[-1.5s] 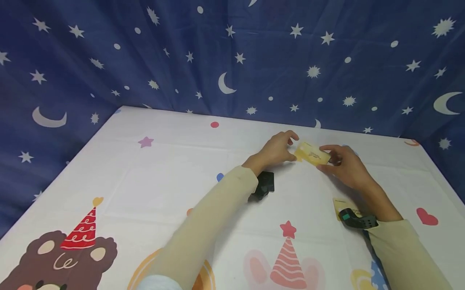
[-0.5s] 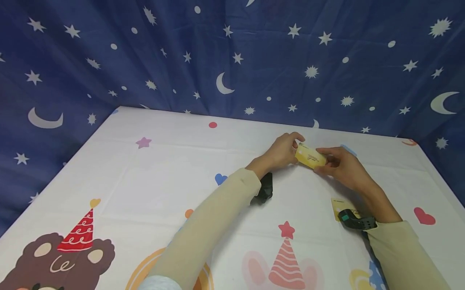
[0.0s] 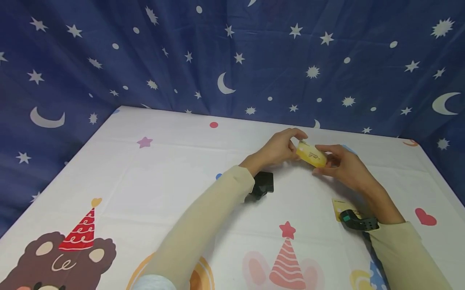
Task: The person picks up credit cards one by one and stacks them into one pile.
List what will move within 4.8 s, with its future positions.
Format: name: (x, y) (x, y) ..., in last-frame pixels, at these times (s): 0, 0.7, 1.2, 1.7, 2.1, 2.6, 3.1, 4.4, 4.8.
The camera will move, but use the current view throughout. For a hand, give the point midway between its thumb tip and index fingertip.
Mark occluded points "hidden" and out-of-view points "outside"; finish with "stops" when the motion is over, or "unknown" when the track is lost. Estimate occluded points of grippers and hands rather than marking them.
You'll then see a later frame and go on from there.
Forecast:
yellow credit card: (311, 155) (305, 147) (295, 148) (284, 155) (275, 163) (267, 169) (262, 175) (259, 179) (259, 179)
left hand: (301, 149) (292, 143) (280, 145) (268, 152) (260, 161) (252, 167) (248, 174) (246, 176) (246, 178)
right hand: (316, 159) (313, 149) (310, 150) (299, 157) (289, 163) (279, 172) (274, 179) (270, 182) (270, 184)

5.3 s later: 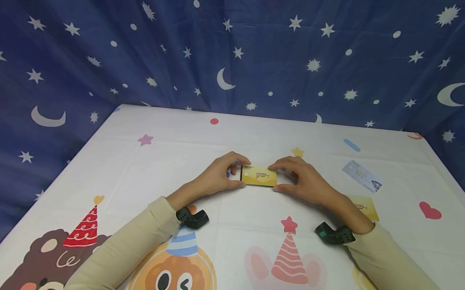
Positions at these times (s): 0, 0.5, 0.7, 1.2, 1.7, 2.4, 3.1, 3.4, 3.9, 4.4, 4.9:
right hand: (271, 180) (270, 180) (270, 180) (270, 180) (270, 180) (270, 180) (271, 180) (271, 180) (271, 179) (271, 177) (285, 167)

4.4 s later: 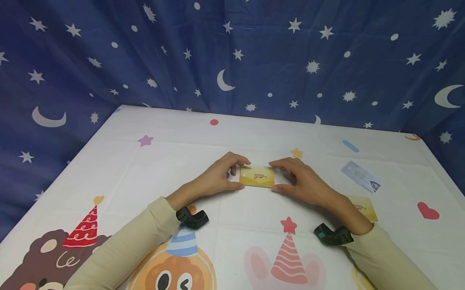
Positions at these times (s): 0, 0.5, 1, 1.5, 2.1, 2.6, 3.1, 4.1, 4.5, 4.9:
left hand: (245, 175) (254, 168) (287, 178) (321, 196) (340, 202) (343, 204) (342, 204) (346, 206) (349, 207) (347, 201)
right hand: (271, 178) (284, 168) (311, 170) (352, 181) (365, 201) (364, 207) (363, 208) (367, 212) stops

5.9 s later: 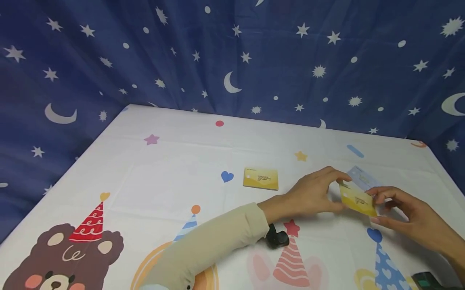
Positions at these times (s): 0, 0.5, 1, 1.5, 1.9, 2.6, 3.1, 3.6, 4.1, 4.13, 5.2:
yellow credit card: (358, 201) (338, 189) (312, 178) (292, 172) (274, 170) (261, 175) stops
left hand: (347, 194) (325, 182) (296, 171) (276, 166) (260, 165) (248, 171) (248, 174) stops
right hand: (372, 211) (354, 198) (328, 184) (307, 177) (289, 176) (275, 180) (274, 181) stops

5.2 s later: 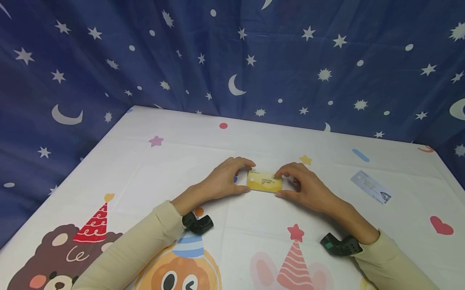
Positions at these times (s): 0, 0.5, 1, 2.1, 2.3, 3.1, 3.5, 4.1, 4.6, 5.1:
left hand: (251, 178) (252, 178) (252, 179) (299, 171) (310, 171) (337, 179) (340, 178) (346, 182) (351, 182) (353, 182)
right hand: (276, 187) (276, 187) (278, 183) (335, 180) (345, 181) (377, 186) (382, 191) stops

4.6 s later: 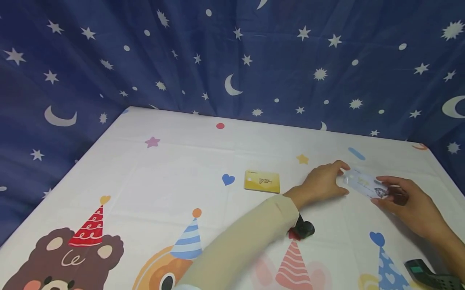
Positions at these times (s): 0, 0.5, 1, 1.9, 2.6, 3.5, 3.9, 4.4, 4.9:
light blue credit card: (365, 184) (363, 186) (360, 185) (359, 176) (347, 171) (302, 167) (280, 170) (266, 174) (261, 178)
left hand: (347, 180) (349, 181) (350, 179) (350, 171) (334, 165) (289, 161) (268, 165) (254, 170) (249, 175)
right hand: (375, 189) (375, 190) (370, 189) (372, 185) (364, 179) (316, 174) (294, 175) (279, 180) (273, 183)

